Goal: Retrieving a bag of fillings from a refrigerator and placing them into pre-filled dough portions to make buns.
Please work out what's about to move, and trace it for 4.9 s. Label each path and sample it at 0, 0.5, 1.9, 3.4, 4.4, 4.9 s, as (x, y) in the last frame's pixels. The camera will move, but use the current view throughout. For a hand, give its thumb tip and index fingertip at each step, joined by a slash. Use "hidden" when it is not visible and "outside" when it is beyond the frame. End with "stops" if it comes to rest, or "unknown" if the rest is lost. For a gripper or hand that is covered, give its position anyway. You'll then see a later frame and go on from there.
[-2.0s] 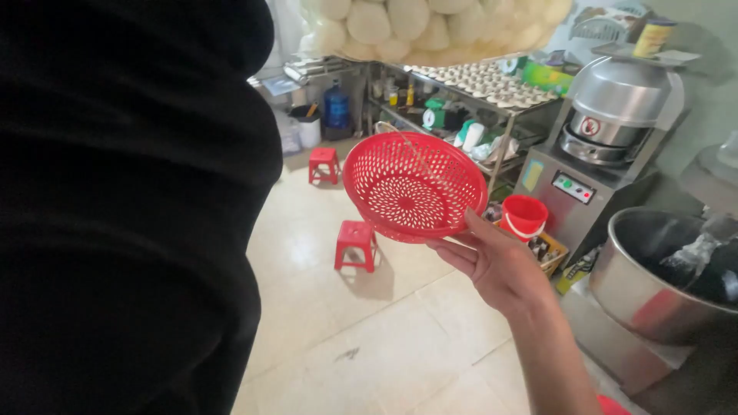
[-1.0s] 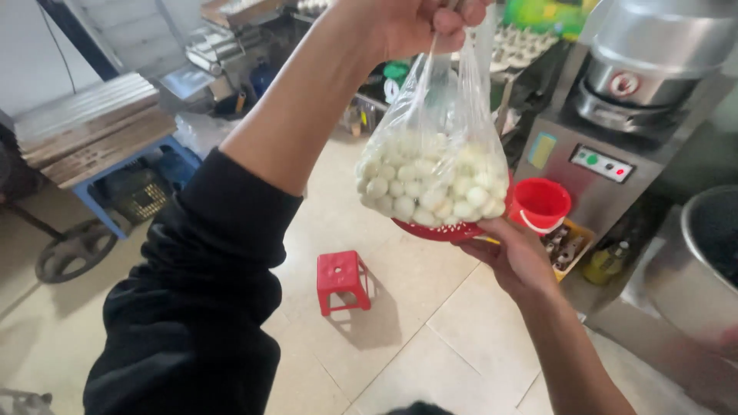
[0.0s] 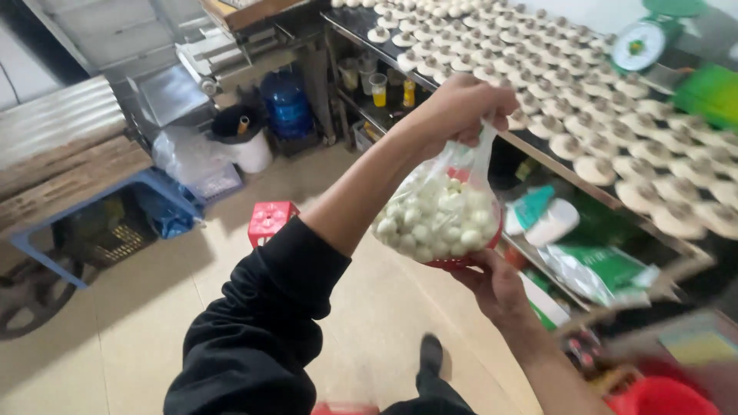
red plastic colander basket: (455, 234) (395, 88) (358, 11) (369, 34) stops
clear plastic bag of peeled quail eggs: (438, 211) (384, 54) outside (369, 9) (365, 5) (366, 3)
left hand: (515, 106)/(507, 120) outside outside (356, 0)/outside outside outside
right hand: (470, 246)/(459, 246) (394, 76)/(390, 80) outside outside outside outside

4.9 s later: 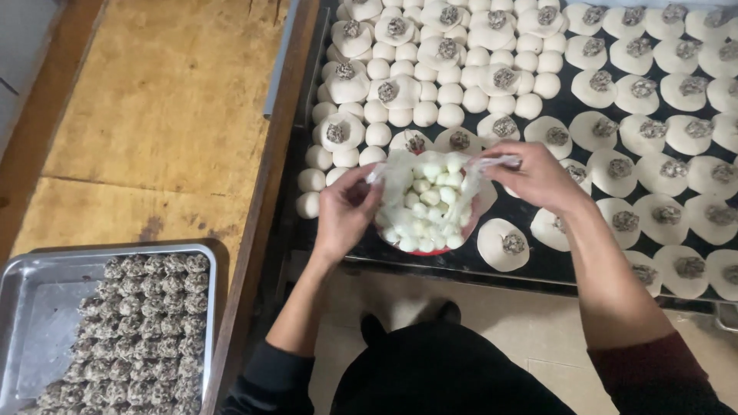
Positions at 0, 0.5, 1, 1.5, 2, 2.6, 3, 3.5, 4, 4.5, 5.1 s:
clear plastic bag of peeled quail eggs: (426, 199) (437, 201) (427, 195) (413, 185) stops
dough wrapper with meat filling: (586, 17) (586, 17) (586, 17) (586, 17) (586, 17) (598, 18) (655, 37) (425, 258) (425, 230) (462, 207) (485, 201)
peeled quail egg: hidden hidden hidden hidden hidden hidden hidden hidden (439, 188) (462, 205) (487, 199)
left hand: (381, 186)/(380, 169) (427, 188)/(435, 156) (392, 201)/(395, 150) (594, 47)/(581, 36) (606, 27)/outside (604, 32)/(604, 4) (690, 15)/(612, 59) (430, 238)/(428, 245) (405, 213)/(418, 210) (476, 191)/(467, 188) (505, 187)/(486, 180)
right hand: (482, 175)/(475, 161) (504, 220)/(488, 201) (489, 221)/(486, 219) (584, 134)/(568, 133) (688, 167)/(668, 163) (684, 153)/(662, 151) (618, 139)/(601, 137) (417, 184)/(408, 170) (449, 203)/(437, 176) (480, 214)/(478, 193) (519, 207)/(512, 190)

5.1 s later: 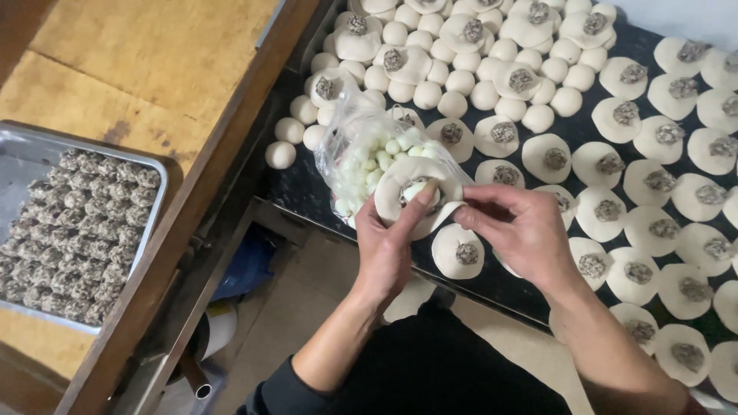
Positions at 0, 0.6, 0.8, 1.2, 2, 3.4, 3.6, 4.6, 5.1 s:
dough wrapper with meat filling: (419, 196) (447, 220) (459, 228) (462, 208) (471, 224) (457, 249) (452, 248) (498, 241) (668, 36)
peeled quail egg: (417, 194) (450, 214) hidden hidden hidden hidden hidden hidden hidden
left hand: (436, 185)/(426, 174) (464, 212)/(466, 191) (480, 220)/(486, 203) (477, 209)/(473, 184) (474, 211)/(497, 205) (457, 250)/(473, 205) (453, 249)/(467, 199) (484, 199)/(507, 214) (541, 185)/(541, 166)
right hand: (456, 214)/(456, 193) (482, 230)/(475, 214) (486, 239)/(479, 196) (487, 235)/(494, 209) (487, 248)/(490, 213) (475, 276)/(467, 244) (463, 268)/(460, 247) (498, 250)/(501, 226) (671, 34)/(674, 31)

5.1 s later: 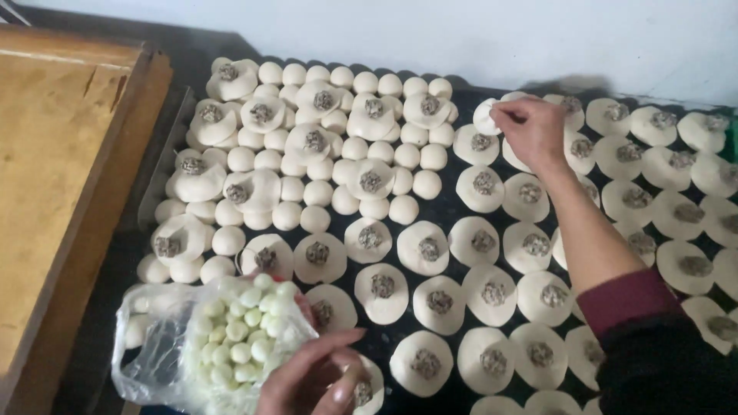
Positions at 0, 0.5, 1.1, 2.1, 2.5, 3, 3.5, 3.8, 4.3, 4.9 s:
red plastic colander basket: (265, 340) (265, 340) (265, 340) (315, 343) outside outside outside outside outside outside
clear plastic bag of peeled quail eggs: (236, 337) (236, 337) (236, 337) (307, 337) outside outside outside outside outside outside
dough wrapper with meat filling: (489, 116) (469, 96) stops
right hand: (491, 114)/(493, 111) (468, 88)/(469, 86) (427, 206)/(422, 195) (320, 407)/(324, 368) outside outside outside outside outside outside

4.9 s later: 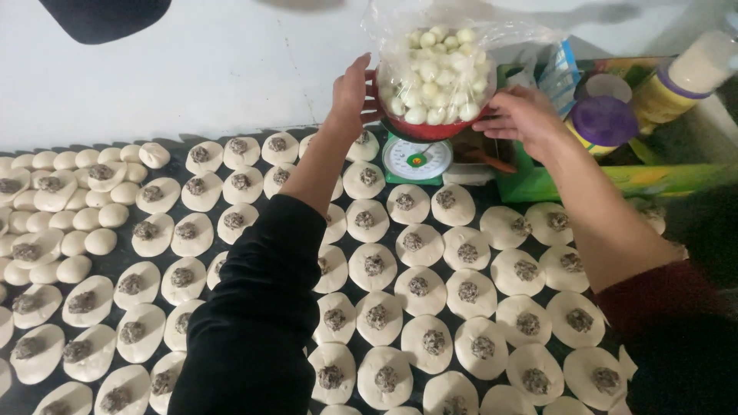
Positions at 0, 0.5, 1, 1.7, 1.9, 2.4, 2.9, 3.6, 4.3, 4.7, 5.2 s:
dough wrapper with meat filling: (648, 216) (648, 216) (648, 216) (648, 216) (654, 220) (685, 191) (528, 276) (361, 290) (390, 294) (435, 286) (420, 307)
peeled quail egg: hidden hidden hidden hidden hidden hidden hidden hidden hidden (443, 43) (471, 145)
left hand: (367, 57)/(382, 77) (365, 57)/(373, 77) (534, 89)/(530, 81) (662, 203)/(619, 211) (670, 214)/(628, 205) (692, 204)/(663, 181) (546, 255)/(523, 244) (356, 270)/(372, 267) (389, 274)/(390, 275) (436, 268)/(430, 263) (419, 283)/(422, 282)
right hand: (480, 100)/(481, 101) (486, 102)/(484, 102) (523, 206)/(516, 189) outside/(707, 346) outside/(722, 349) outside/(718, 343) (579, 128)/(565, 119) (420, 40)/(432, 26) (430, 38)/(427, 26) (442, 38)/(442, 34) (443, 45)/(453, 48)

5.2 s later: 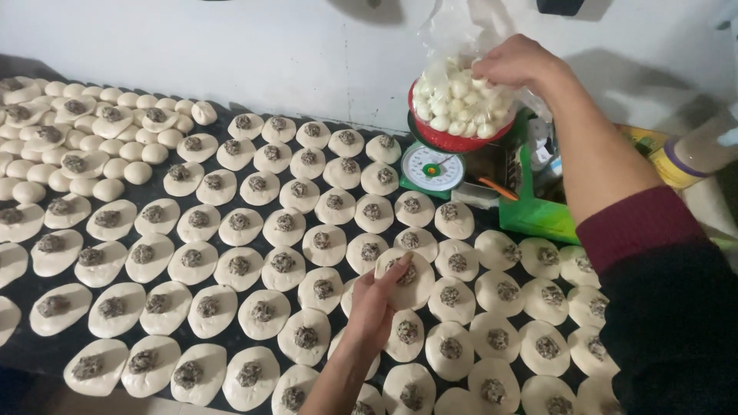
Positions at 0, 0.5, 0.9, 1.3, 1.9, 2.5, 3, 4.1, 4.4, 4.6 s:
dough wrapper with meat filling: (405, 278) (456, 285) (516, 319) (522, 320) (540, 347) (562, 378) (571, 375) (569, 367) (567, 385) (560, 383)
peeled quail egg: (480, 154) (484, 260) (516, 310) (515, 309) (547, 340) hidden hidden hidden hidden hidden
left hand: (408, 257)/(412, 261) (467, 262)/(461, 271) (533, 307)/(521, 303) (528, 305)/(514, 295) (565, 348)/(551, 326) (602, 370)/(589, 354) (593, 373)/(588, 356) (579, 372)/(580, 341) (580, 383)/(591, 367) (564, 376)/(586, 360)
right hand: (475, 70)/(484, 75) (480, 275)/(484, 249) (526, 320)/(531, 309) (559, 348)/(551, 332) (577, 371)/(576, 339) (592, 385)/(584, 356) (592, 389)/(586, 356) (595, 393)/(596, 365) (584, 408)/(583, 381) (576, 407)/(575, 381)

